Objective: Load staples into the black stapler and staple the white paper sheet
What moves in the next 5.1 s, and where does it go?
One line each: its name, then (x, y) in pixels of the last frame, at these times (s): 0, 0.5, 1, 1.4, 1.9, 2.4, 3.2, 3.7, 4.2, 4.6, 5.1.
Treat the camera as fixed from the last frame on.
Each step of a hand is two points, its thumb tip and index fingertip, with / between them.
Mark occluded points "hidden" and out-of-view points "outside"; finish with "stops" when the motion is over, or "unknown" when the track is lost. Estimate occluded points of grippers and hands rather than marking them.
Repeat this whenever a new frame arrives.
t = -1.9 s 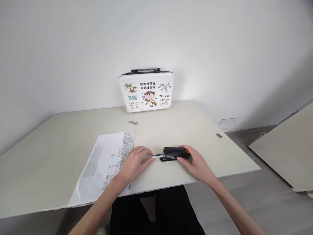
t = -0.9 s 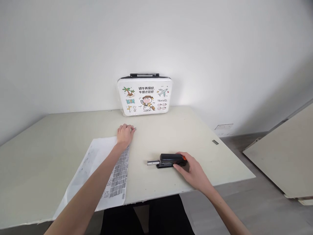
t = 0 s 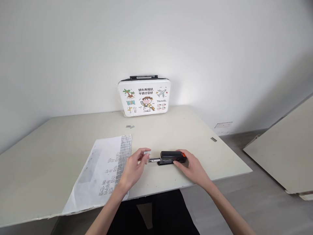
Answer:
black stapler with orange button: (171, 157) (172, 157) (172, 157) (172, 158) (173, 163) (172, 164) (170, 165) (173, 164) (173, 165) (172, 165) (169, 167)
white printed paper sheet: (103, 171) (103, 171) (103, 171) (103, 171) (103, 171) (103, 171) (123, 169) (133, 161) (132, 161) (133, 159) (134, 158)
strip of silver staples: (147, 153) (152, 159) (154, 160) (155, 162) hidden hidden hidden hidden hidden hidden hidden
left hand: (148, 154)/(151, 153) (154, 159)/(156, 159) (156, 160)/(157, 160) (151, 165)/(153, 163) (166, 174)/(163, 166) (137, 179)/(134, 168) (145, 189)/(143, 168) (157, 186)/(153, 164) (159, 178)/(159, 164) (161, 177)/(161, 162) (163, 176)/(163, 159)
right hand: (176, 161)/(176, 153) (176, 160)/(176, 153) (176, 160)/(176, 153) (177, 160)/(177, 153) (178, 164)/(176, 159) (177, 165)/(176, 160) (174, 166)/(174, 162) (175, 167)/(176, 162) (175, 167)/(176, 161) (176, 160)/(174, 159) (160, 147)/(159, 153)

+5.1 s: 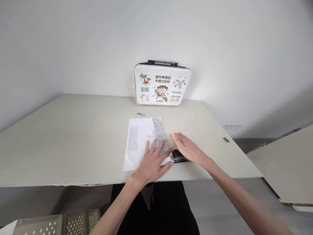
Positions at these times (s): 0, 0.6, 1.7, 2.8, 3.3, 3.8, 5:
black stapler with orange button: (180, 156) (179, 157) (179, 158) (179, 158) (178, 158) (178, 157) (187, 157)
right hand: (175, 135)/(170, 142) (171, 136)/(168, 144) (170, 138)/(169, 145) (171, 137)/(170, 145) (170, 138)/(169, 144) (170, 139)/(168, 142) (196, 146)/(190, 154)

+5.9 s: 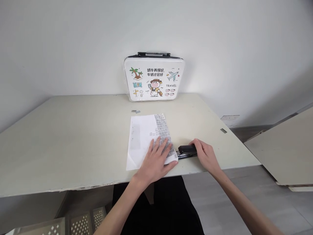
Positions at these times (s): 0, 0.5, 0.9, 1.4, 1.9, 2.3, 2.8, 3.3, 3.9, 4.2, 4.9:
black stapler with orange button: (188, 151) (189, 151) (188, 151) (188, 151) (185, 153) (184, 154) (191, 151) (187, 138) (205, 134) (190, 136) (157, 148)
white printed paper sheet: (150, 140) (151, 141) (150, 141) (152, 141) (153, 141) (153, 141) (152, 140) (145, 152) (195, 126) (203, 134) (203, 134)
left hand: (177, 163)/(175, 144) (179, 163)/(175, 144) (179, 163)/(176, 145) (180, 161)/(178, 144) (181, 161)/(179, 144) (181, 161)/(179, 144) (163, 172)/(161, 147) (137, 181)/(148, 165) (215, 157)/(211, 142) (211, 176)/(217, 161) (128, 155)/(128, 154)
right hand: (195, 140)/(191, 150) (195, 140)/(191, 150) (195, 139)/(191, 150) (192, 138)/(187, 144) (177, 132)/(173, 138) (175, 134)/(171, 139) (192, 156)/(188, 147) (189, 141)/(190, 137) (208, 139)/(208, 134) (191, 139)/(190, 135) (170, 142)/(163, 139)

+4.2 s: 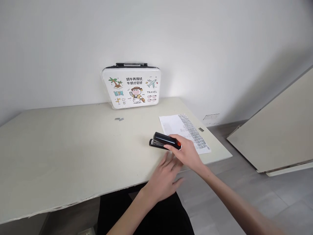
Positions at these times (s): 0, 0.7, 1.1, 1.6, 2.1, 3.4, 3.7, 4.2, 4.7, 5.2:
black stapler with orange button: (165, 142) (138, 156) (138, 157) (134, 172) (141, 164) (110, 126) stops
strip of silver staples: hidden hidden hidden (116, 167) hidden (102, 170) (122, 164) (206, 136) (204, 137) (204, 137)
left hand: (186, 177)/(191, 162) (106, 168)/(107, 166) (103, 164)/(103, 162) (116, 160)/(121, 155) (118, 166)/(117, 154) (93, 164)/(105, 154) (118, 157)/(130, 149) (110, 156)/(115, 155) (110, 159)/(115, 159) (115, 162)/(119, 162)
right hand: (167, 144)/(167, 140) (149, 149)/(144, 147) (142, 160)/(141, 155) (144, 177)/(131, 183) (152, 168)/(144, 163) (103, 170)/(106, 164) (125, 166)/(119, 164) (206, 137)/(208, 137) (184, 150)/(183, 148) (154, 156)/(152, 159)

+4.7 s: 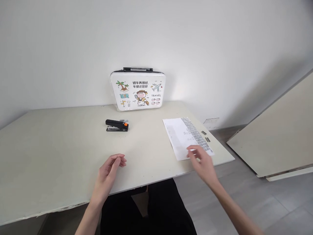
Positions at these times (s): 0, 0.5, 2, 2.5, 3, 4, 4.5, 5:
white printed paper sheet: (186, 137) (186, 137) (186, 137) (187, 137) (143, 166) (102, 173) (105, 170) (105, 170)
left hand: (120, 158)/(124, 159) (124, 162)/(128, 162) (133, 153)/(131, 155) (128, 154)/(129, 156) (127, 159)/(129, 157) (94, 164)/(92, 156) (94, 165)/(93, 157) (108, 140)/(109, 131)
right hand: (190, 151)/(189, 150) (161, 157)/(159, 160) (165, 154)/(161, 156) (188, 150)/(189, 139) (162, 175)/(157, 159) (181, 147)/(179, 148) stops

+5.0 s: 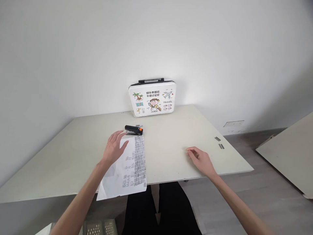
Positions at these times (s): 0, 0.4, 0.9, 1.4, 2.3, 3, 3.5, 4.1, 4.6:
black stapler with orange button: (134, 131) (136, 130) (164, 141) (180, 154) stops
strip of silver staples: (141, 126) (141, 126) (141, 126) (141, 126) (141, 126) (141, 127) (141, 128) (157, 154) (166, 158)
left hand: (127, 141)/(128, 134) (136, 129)/(134, 128) (161, 141)/(160, 137) (180, 156)/(178, 152) (163, 161)/(160, 159) (142, 127)/(142, 124) (142, 129)/(143, 130) (159, 155)/(162, 152) (164, 159)/(168, 157)
right hand: (189, 151)/(187, 152) (188, 151)/(186, 153) (189, 151)/(186, 152) (189, 148)/(186, 152) (181, 159)/(182, 152) stops

